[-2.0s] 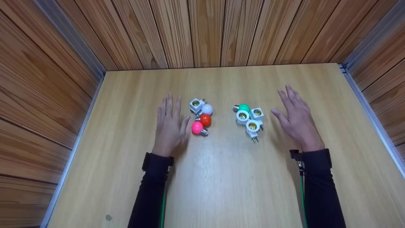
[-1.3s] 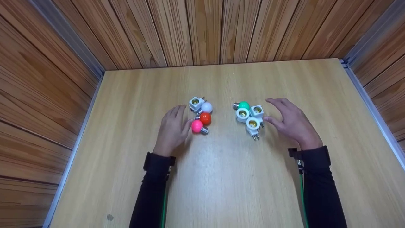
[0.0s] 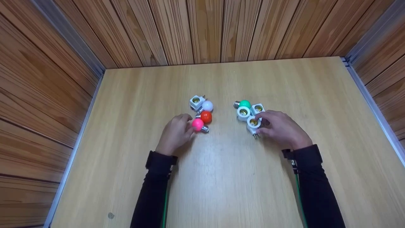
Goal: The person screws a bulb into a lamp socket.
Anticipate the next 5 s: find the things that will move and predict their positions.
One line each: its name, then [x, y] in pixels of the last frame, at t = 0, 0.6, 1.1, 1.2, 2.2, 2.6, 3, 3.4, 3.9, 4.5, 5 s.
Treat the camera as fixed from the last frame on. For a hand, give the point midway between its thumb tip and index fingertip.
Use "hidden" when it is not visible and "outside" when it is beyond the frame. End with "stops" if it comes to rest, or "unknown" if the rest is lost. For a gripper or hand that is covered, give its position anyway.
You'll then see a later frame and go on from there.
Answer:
pink light bulb: [199, 125] [199, 125] [199, 124] [199, 124] [199, 124] [199, 124] [202, 123] [208, 120] [208, 118] [208, 117] [208, 114]
white round lamp socket with plug: [254, 124] [254, 124] [254, 123] [254, 124] [253, 124] [253, 124] [252, 123] [251, 119] [254, 114] stops
left hand: [196, 125] [198, 126] [201, 125] [201, 125] [200, 125] [201, 125] [204, 123] [212, 120] [211, 118] [210, 117] [210, 114]
right hand: [259, 127] [258, 126] [257, 123] [256, 123] [253, 123] [254, 124] [252, 124] [251, 119] [253, 114] [254, 113] [257, 111]

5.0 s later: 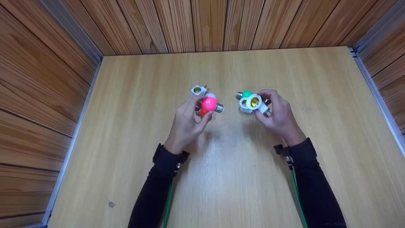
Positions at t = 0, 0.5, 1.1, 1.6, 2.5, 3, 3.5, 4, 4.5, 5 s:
pink light bulb: [211, 105] [213, 106] [213, 106] [216, 107] [222, 111] [223, 111] [221, 109] [222, 110] stops
white round lamp socket with plug: [256, 103] [254, 104] [253, 106] [248, 110] [242, 114] stops
left hand: [213, 105] [215, 108] [215, 109] [218, 110] [225, 113] [225, 114] [224, 111] [226, 111] stops
right hand: [261, 102] [255, 102] [255, 105] [249, 109] [242, 112] [242, 112] [244, 112] stops

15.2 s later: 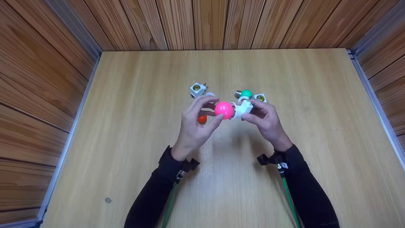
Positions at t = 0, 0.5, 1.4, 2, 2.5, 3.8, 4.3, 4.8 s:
left hand: [225, 108] [226, 109] [229, 111] [231, 114] [230, 113] [227, 110] [228, 111] [230, 113]

